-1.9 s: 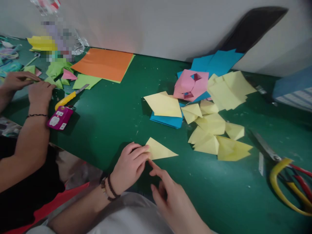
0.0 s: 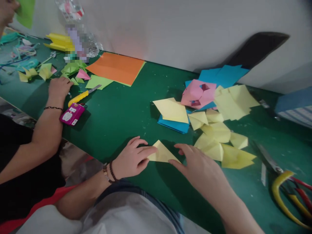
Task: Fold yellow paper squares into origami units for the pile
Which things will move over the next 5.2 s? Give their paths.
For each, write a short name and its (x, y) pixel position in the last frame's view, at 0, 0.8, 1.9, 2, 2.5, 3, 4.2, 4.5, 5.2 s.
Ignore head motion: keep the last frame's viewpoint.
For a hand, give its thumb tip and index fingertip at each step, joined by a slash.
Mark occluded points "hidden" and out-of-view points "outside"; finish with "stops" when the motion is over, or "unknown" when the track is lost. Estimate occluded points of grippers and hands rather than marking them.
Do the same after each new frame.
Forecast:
yellow paper square: (161, 153) (158, 163) (170, 152) (169, 152) (168, 152) (168, 153) (169, 152) stops
left hand: (147, 158)/(158, 150) (152, 152)/(151, 157) (160, 159)/(169, 156) (160, 159)/(168, 157) (160, 160)/(168, 158) (159, 160)/(168, 156) (163, 160)/(169, 152) (165, 156)/(168, 153) (162, 157)/(167, 153)
right hand: (173, 155)/(176, 149) (179, 168)/(166, 168) (178, 150)/(175, 151) (178, 150)/(173, 150) (177, 150)/(172, 148) (178, 150)/(171, 147) (178, 149)/(171, 148) (177, 150)/(171, 147) (171, 179)/(166, 167)

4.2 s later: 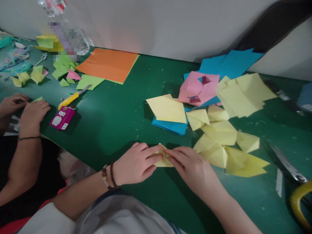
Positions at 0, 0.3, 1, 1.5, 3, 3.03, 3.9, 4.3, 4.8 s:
yellow paper square: (163, 157) (164, 158) (165, 159) (166, 158) (161, 161) (160, 161) (160, 156) (163, 150) (167, 147)
left hand: (156, 166)/(163, 157) (157, 162)/(163, 157) (155, 162)/(161, 158) (155, 163)/(161, 158) (151, 151)/(162, 157) (153, 151)/(163, 154) (157, 157)/(163, 151) (157, 160)/(158, 132) (153, 142)/(154, 130)
right hand: (172, 154)/(165, 152) (172, 155)/(165, 151) (164, 188)/(159, 174) (193, 185)/(195, 181) (168, 162)/(175, 158) (168, 162)/(175, 161) (165, 164)/(170, 158) (173, 161)/(174, 162) (173, 153)/(182, 153)

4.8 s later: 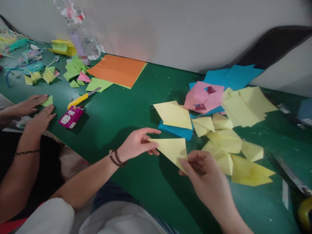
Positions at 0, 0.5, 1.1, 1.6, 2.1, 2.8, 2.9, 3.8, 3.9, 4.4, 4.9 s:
yellow paper square: (174, 151) (175, 160) (173, 156) (162, 158) (168, 163) (165, 152) (166, 153) (166, 149) (167, 152) (158, 163) (158, 163)
left hand: (160, 145)/(161, 133) (162, 142)/(164, 131) (171, 151)/(165, 155) (171, 161)/(173, 142) (165, 166)/(169, 144) (159, 144)/(158, 135) (159, 145)/(160, 136) (157, 141)/(162, 140) (158, 146)/(163, 142) (151, 150)/(154, 137) (148, 175)/(154, 172)
right hand: (180, 157)/(188, 158) (185, 155)/(191, 140) (186, 157)/(186, 164) (179, 168)/(178, 171) (186, 161)/(187, 166) (184, 164)/(172, 159) (186, 165)/(173, 160) (181, 163)/(174, 159) (181, 163)/(174, 158) (180, 170)/(165, 170) (171, 174)/(168, 174)

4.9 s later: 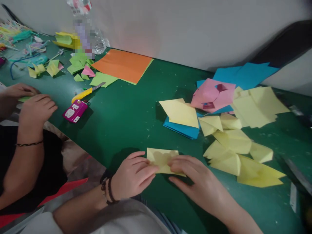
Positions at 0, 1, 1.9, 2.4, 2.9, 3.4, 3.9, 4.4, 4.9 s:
left hand: (152, 172)/(159, 169) (152, 164)/(156, 163) stops
right hand: (176, 172)/(173, 172) (169, 153)/(169, 154) (169, 152)/(169, 153) (169, 152)/(169, 153) (169, 152)/(169, 153) (170, 153)/(170, 151) (157, 190)/(156, 178) (165, 185)/(168, 181) (173, 172)/(174, 172)

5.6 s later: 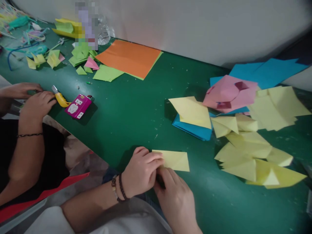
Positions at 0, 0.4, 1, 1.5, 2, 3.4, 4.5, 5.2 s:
yellow paper square: (171, 161) (171, 161) (172, 162) (175, 160) (185, 156) (206, 140) (199, 151) (182, 150)
left hand: (156, 167)/(166, 164) (159, 166)/(166, 165) (160, 167)/(165, 165) (159, 166)/(168, 164) (176, 160)/(172, 127) (184, 122)/(188, 137) (185, 128)/(190, 138) (179, 144)/(180, 138)
right hand: (160, 174)/(159, 176) (164, 189)/(164, 181) (195, 174)/(199, 164) (186, 163)/(191, 166) (195, 158)/(199, 160) (209, 151)/(207, 156) (206, 156)/(203, 158) (196, 173)/(199, 153)

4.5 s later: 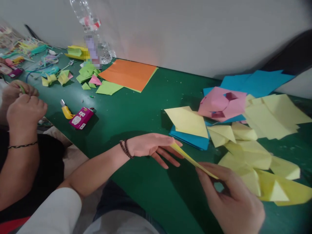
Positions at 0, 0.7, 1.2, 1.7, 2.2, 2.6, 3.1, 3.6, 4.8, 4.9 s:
yellow paper square: (193, 161) (177, 161) (171, 170) (174, 168) (175, 169) (178, 163) (179, 162) (173, 160) stops
left hand: (175, 138)/(184, 147) (174, 154)/(175, 148) (169, 167)/(174, 155) (165, 158)/(180, 155) (172, 191)/(176, 168) (168, 175)/(161, 167) (166, 171)/(154, 164) (157, 158)/(151, 154) (169, 171)/(170, 167) (170, 171)/(170, 167)
right hand: (200, 167)/(199, 168) (192, 184)/(194, 163) (192, 183)/(180, 180) (190, 182)/(181, 178) (190, 181)/(180, 176) (185, 170)/(181, 164) (182, 158)/(184, 148) (185, 155)/(187, 146) (186, 156)/(182, 151) (187, 156)/(182, 152)

